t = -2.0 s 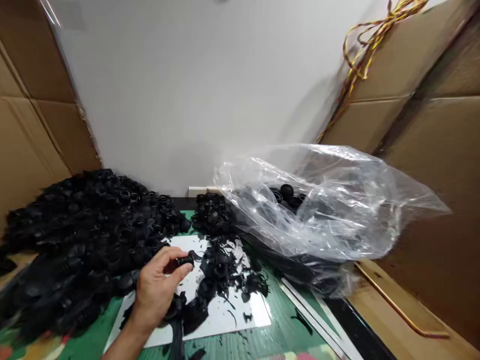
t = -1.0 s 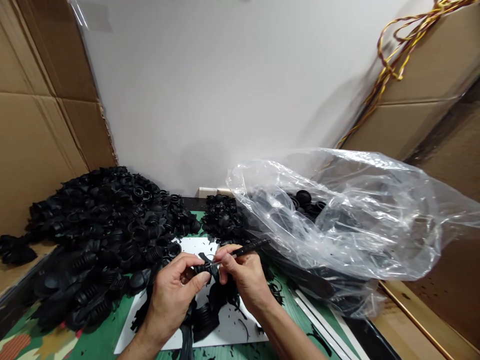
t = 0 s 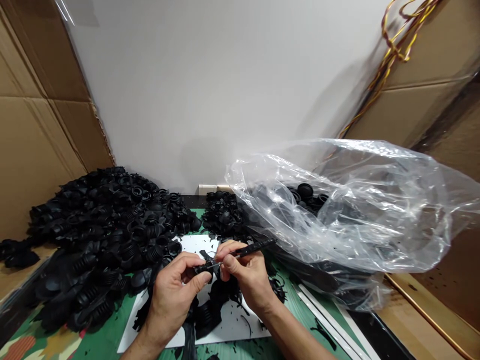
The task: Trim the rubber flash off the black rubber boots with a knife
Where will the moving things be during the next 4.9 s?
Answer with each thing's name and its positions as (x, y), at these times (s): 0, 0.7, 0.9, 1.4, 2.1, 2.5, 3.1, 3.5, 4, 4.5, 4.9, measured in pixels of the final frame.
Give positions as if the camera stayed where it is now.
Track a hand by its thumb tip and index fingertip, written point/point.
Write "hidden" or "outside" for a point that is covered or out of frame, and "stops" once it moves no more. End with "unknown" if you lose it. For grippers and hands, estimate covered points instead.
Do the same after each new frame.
black ribbed rubber boot: (205, 268) (209, 274) (205, 268) (202, 262) (204, 261) (195, 257) (201, 256) (200, 260) (198, 261) (197, 262) (192, 260)
black-handled trimming knife: (246, 250) (264, 235) (251, 234) (232, 248) (230, 250) (229, 252) (229, 249) (228, 251) (227, 250) (227, 248) (242, 248)
left hand: (206, 271)/(206, 267) (213, 278)/(212, 275) (208, 272)/(205, 270) (202, 267)/(200, 255) (205, 271)/(202, 253) (197, 252)/(196, 257) (204, 261)/(197, 250) (204, 268)/(199, 251) (202, 265)/(196, 254) (202, 266)/(196, 256) (201, 262)/(192, 253)
right hand: (225, 255)/(221, 259) (237, 231)/(237, 238) (232, 236)/(231, 247) (211, 262)/(218, 270) (211, 261)/(219, 266) (209, 258)/(212, 263) (209, 255)/(212, 267) (209, 256)/(213, 270) (208, 258)/(212, 270) (206, 258)/(209, 269) (233, 238)/(217, 246)

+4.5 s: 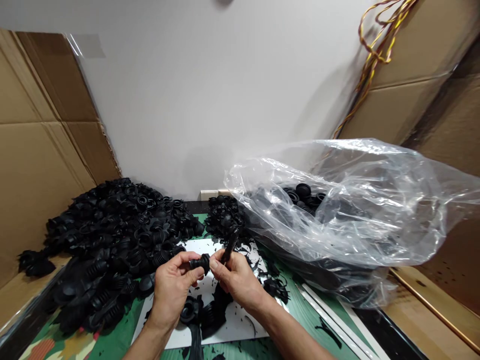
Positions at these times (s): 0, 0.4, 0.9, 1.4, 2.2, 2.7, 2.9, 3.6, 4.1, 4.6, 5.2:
black ribbed rubber boot: (200, 264) (196, 262) (198, 256) (210, 255) (309, 203) hidden hidden hidden hidden hidden hidden
black ribbed rubber boot: (189, 311) (189, 311) (189, 311) (189, 311) (218, 261) (211, 255) (209, 254) (193, 251) (211, 254) (209, 256) (219, 263)
black-handled trimming knife: (228, 250) (242, 249) (250, 245) (224, 259) (318, 200) (269, 227) (258, 243) (255, 238) (260, 235) (261, 243) (229, 247)
left hand: (205, 267)/(200, 259) (204, 264)/(196, 256) (195, 254)/(207, 258) (211, 254)/(213, 254) (226, 265)/(223, 262) (216, 257)/(208, 260) (212, 256)/(204, 257) (192, 247)/(194, 253) (217, 257)/(211, 253) (220, 261)/(211, 259) (221, 273)/(224, 281)
right hand: (208, 259)/(212, 271) (232, 240)/(219, 249) (240, 239)/(218, 245) (219, 259)/(213, 261) (309, 203)/(310, 204) (249, 228)/(246, 233) (238, 242)/(238, 246) (244, 242)/(244, 250) (249, 232)/(241, 240) (244, 240)/(242, 248) (226, 248)/(228, 258)

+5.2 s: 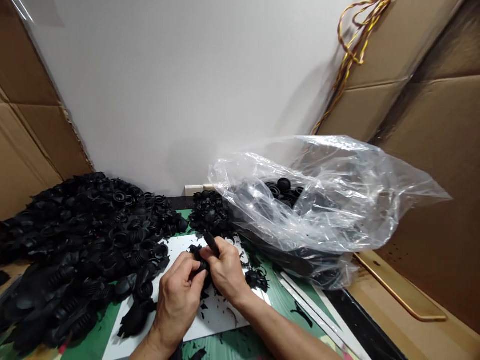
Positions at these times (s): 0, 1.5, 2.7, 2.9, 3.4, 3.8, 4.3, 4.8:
black ribbed rubber boot: (201, 262) (192, 260) (190, 258) (190, 256) (187, 255) (187, 256) stops
black-handled trimming knife: (211, 245) (210, 251) (220, 255) (232, 238) (224, 243) (224, 242) (226, 238) (231, 237)
left hand: (203, 272)/(206, 280) (194, 250)/(193, 253) (189, 249)/(188, 250) (189, 246)/(193, 251) (179, 247)/(198, 255) (179, 249)/(196, 258) (181, 250)/(198, 260) (181, 250)/(196, 263)
right hand: (209, 246)/(211, 256) (202, 257)/(200, 260) (206, 253)/(209, 264) (216, 240)/(214, 247) (210, 245)/(210, 254) (213, 246)/(212, 250) (216, 238)/(209, 248) (222, 233)/(212, 244)

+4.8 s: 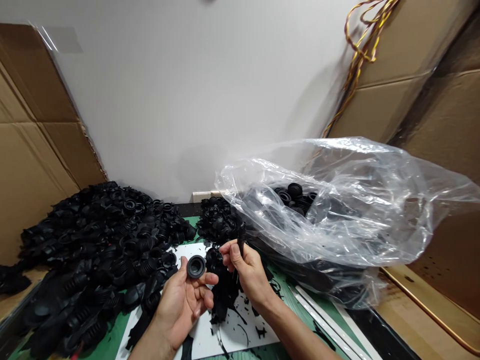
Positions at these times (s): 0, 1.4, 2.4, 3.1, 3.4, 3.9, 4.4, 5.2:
black ribbed rubber boot: (196, 267) (206, 263) (207, 266) (208, 266) (208, 267) (210, 264) (209, 267) (202, 278)
black-handled trimming knife: (240, 246) (233, 258) (232, 263) (233, 260) (235, 259) (239, 261) (236, 258) (242, 256)
left hand: (189, 258)/(204, 272) (213, 267)/(201, 259) (208, 262)/(204, 262) (212, 266)/(203, 256) (218, 276)/(208, 255) (211, 270)/(205, 259) (208, 271)/(204, 266) (214, 276)/(212, 279)
right hand: (231, 242)/(221, 253) (217, 263)/(212, 266) (208, 269)/(210, 261) (214, 264)/(216, 276) (214, 264)/(218, 276) (221, 258)/(229, 268) (221, 253)/(224, 266) (229, 259)/(224, 260)

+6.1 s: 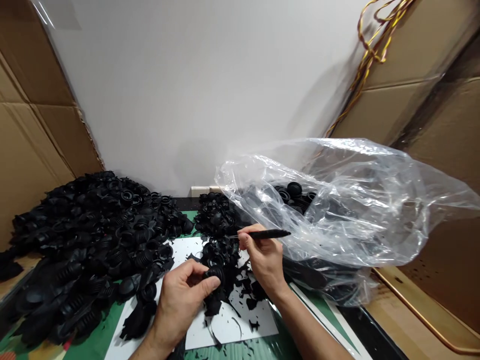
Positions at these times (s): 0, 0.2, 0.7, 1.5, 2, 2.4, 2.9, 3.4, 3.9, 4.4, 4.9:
black ribbed rubber boot: (212, 275) (210, 270) (210, 263) (205, 264) (206, 263) (203, 263) (201, 265) (196, 266) (199, 270) (204, 276) (203, 262)
black-handled trimming knife: (261, 234) (249, 235) (231, 247) (222, 256) (226, 252) (227, 252) (225, 251) (255, 237) (241, 247) (253, 243) (219, 252)
left hand: (218, 278)/(213, 281) (214, 272)/(208, 274) (212, 266)/(205, 264) (200, 249)/(201, 269) (213, 271)/(207, 254) (208, 267)/(202, 255) (207, 263)/(201, 258) (206, 262)/(201, 258) (208, 264)/(206, 261) (214, 273)/(212, 268) (211, 266)/(207, 253)
right hand: (240, 232)/(239, 239) (235, 236)/(234, 248) (217, 259)/(225, 267) (209, 273)/(211, 268) (211, 263)/(216, 269) (211, 261)/(219, 268) (210, 259)/(218, 268) (245, 239)/(229, 239) (227, 248)/(222, 249) (236, 241)/(233, 247) (213, 259)/(217, 268)

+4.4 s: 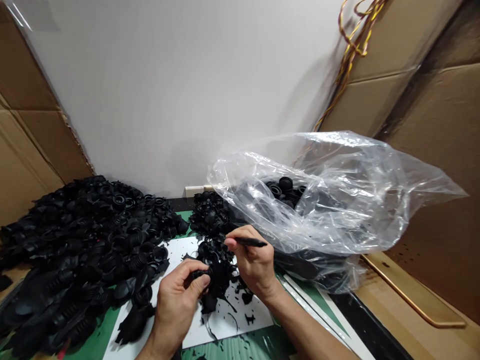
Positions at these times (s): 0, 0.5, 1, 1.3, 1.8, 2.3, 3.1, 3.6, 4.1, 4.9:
black ribbed rubber boot: (198, 277) (197, 263) (194, 268) (190, 270) (192, 270) (191, 272) (196, 265) (191, 269) (188, 271) (193, 275)
black-handled trimming knife: (245, 241) (212, 252) (216, 249) (236, 236) (236, 244) (233, 244) (217, 258) (216, 256) (237, 245) (235, 243)
left hand: (207, 273)/(206, 268) (204, 266)/(200, 254) (201, 262)/(195, 259) (199, 262)/(194, 261) (200, 266)/(198, 265) (198, 268)/(201, 267) (201, 265)/(199, 257) (197, 264)/(193, 260) (195, 264)/(194, 263) (196, 267)/(201, 270)
right hand: (228, 241)/(225, 246) (206, 259)/(211, 268) (201, 257)/(210, 268) (227, 240)/(219, 242) (223, 249)/(218, 248) (218, 247)/(215, 250) (206, 256)/(210, 270) (200, 260)/(204, 272) (222, 250)/(217, 248) (219, 248)/(218, 255)

